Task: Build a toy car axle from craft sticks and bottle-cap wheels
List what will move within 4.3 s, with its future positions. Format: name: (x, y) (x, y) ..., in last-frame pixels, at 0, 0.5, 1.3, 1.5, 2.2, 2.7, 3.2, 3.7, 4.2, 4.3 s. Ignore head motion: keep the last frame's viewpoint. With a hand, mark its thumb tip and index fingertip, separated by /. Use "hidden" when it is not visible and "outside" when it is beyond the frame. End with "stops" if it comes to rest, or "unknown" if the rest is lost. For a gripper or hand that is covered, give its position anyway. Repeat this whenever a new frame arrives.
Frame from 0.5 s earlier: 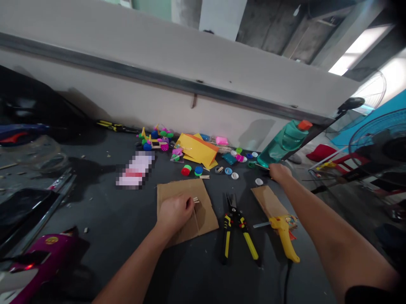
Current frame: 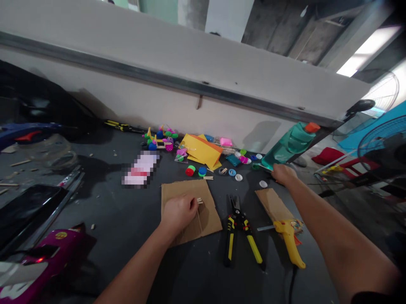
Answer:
long thin wooden skewer: (265, 169) (226, 184) (230, 186) stops
short wooden craft stick: (199, 199) (200, 201) (215, 211) (218, 214) (216, 211) (199, 203) (200, 201) (212, 212) (207, 207) (210, 210)
left hand: (195, 200)/(193, 207) (195, 200)/(193, 208) (211, 210)/(207, 223) (214, 211)/(210, 225) (211, 209)/(206, 219) (195, 204)/(193, 210) (196, 203)/(194, 211) (206, 211)/(204, 220) (203, 206)/(198, 218) (207, 210)/(201, 222)
right hand: (275, 172)/(274, 172) (234, 185)/(232, 185) (220, 209)/(218, 209) (223, 211)/(221, 212) (220, 215)/(220, 219) (214, 214)/(216, 215) (211, 216)/(211, 214) (218, 213)/(216, 212) (217, 215)/(218, 206) (221, 216)/(220, 205)

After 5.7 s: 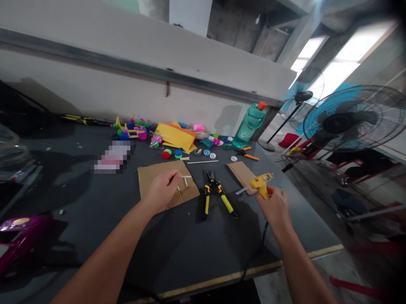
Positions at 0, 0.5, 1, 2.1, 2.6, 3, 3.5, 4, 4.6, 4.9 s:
yellow hot glue gun: (261, 184) (224, 167) (209, 187) (209, 189) (210, 188) (212, 186) (209, 189) (212, 185) (209, 190) (209, 190)
short wooden craft stick: (186, 177) (185, 172) (185, 167) stops
left hand: (180, 175)/(175, 186) (180, 173)/(181, 180) (178, 171)/(182, 176) stops
right hand: (260, 193)/(267, 188) (217, 172)/(214, 175) (202, 194)/(198, 200) (203, 196)/(200, 202) (204, 194)/(202, 202) (205, 192)/(203, 201) (203, 196)/(200, 202) (205, 193)/(203, 201) (203, 197)/(202, 205) (202, 197)/(201, 205)

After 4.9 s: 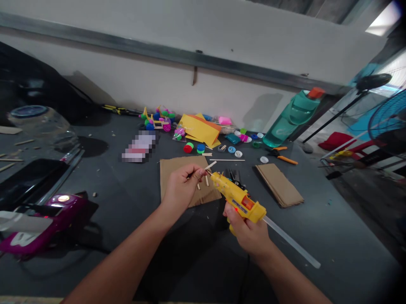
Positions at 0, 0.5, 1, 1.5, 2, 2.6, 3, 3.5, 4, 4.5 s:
yellow hot glue gun: (239, 199) (239, 199) (242, 197) (246, 194) (247, 193) (246, 194) (244, 196) (242, 197) (245, 194) (243, 197)
right hand: (228, 204)/(225, 213) (228, 204)/(225, 213) (231, 203)/(227, 208) (233, 199)/(230, 208) (234, 200)/(231, 208) (233, 200)/(229, 205) (232, 202)/(228, 209) (230, 204)/(227, 210) (232, 200)/(229, 205) (230, 203)/(228, 209)

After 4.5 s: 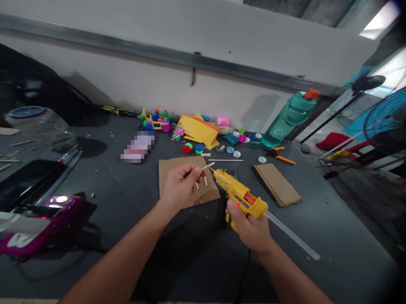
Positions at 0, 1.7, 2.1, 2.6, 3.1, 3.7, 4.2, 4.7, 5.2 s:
yellow hot glue gun: (240, 195) (282, 189) (292, 196) stops
short wooden craft stick: (208, 165) (166, 142) (179, 149) (186, 151) (223, 178) (230, 193) (229, 192) (228, 184) (229, 183)
short wooden craft stick: (206, 181) (206, 181) (206, 181) (219, 184) (239, 188) (233, 198) (231, 194) (231, 188) (231, 188)
left hand: (202, 168)/(205, 176) (165, 149)/(170, 153) (176, 153)/(181, 159) (181, 155)/(186, 162) (216, 181)/(217, 187) (226, 194)/(221, 205) (226, 193)/(223, 202) (221, 186)/(220, 195) (222, 186)/(221, 196)
right hand: (229, 202)/(227, 208) (285, 197)/(289, 193) (215, 177)/(207, 175) (215, 181)/(212, 182) (246, 186)/(245, 185) (243, 194)/(241, 195) (241, 193)/(238, 193) (237, 186)/(240, 185) (238, 185)/(240, 181)

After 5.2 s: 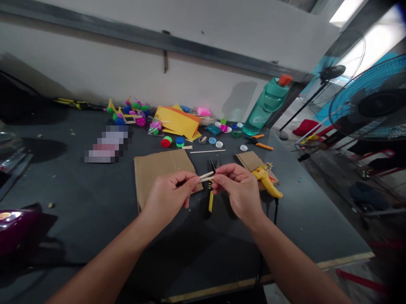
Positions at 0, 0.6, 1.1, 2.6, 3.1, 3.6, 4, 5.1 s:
left hand: (199, 178)/(199, 188) (199, 183)/(200, 193) (200, 183)/(200, 193) (198, 186)/(201, 186) (199, 184)/(202, 184) (196, 182)/(204, 180) stops
right hand: (215, 176)/(217, 172) (213, 176)/(213, 172) (214, 175)/(213, 175) (216, 173)/(213, 171) (216, 180)/(212, 174) stops

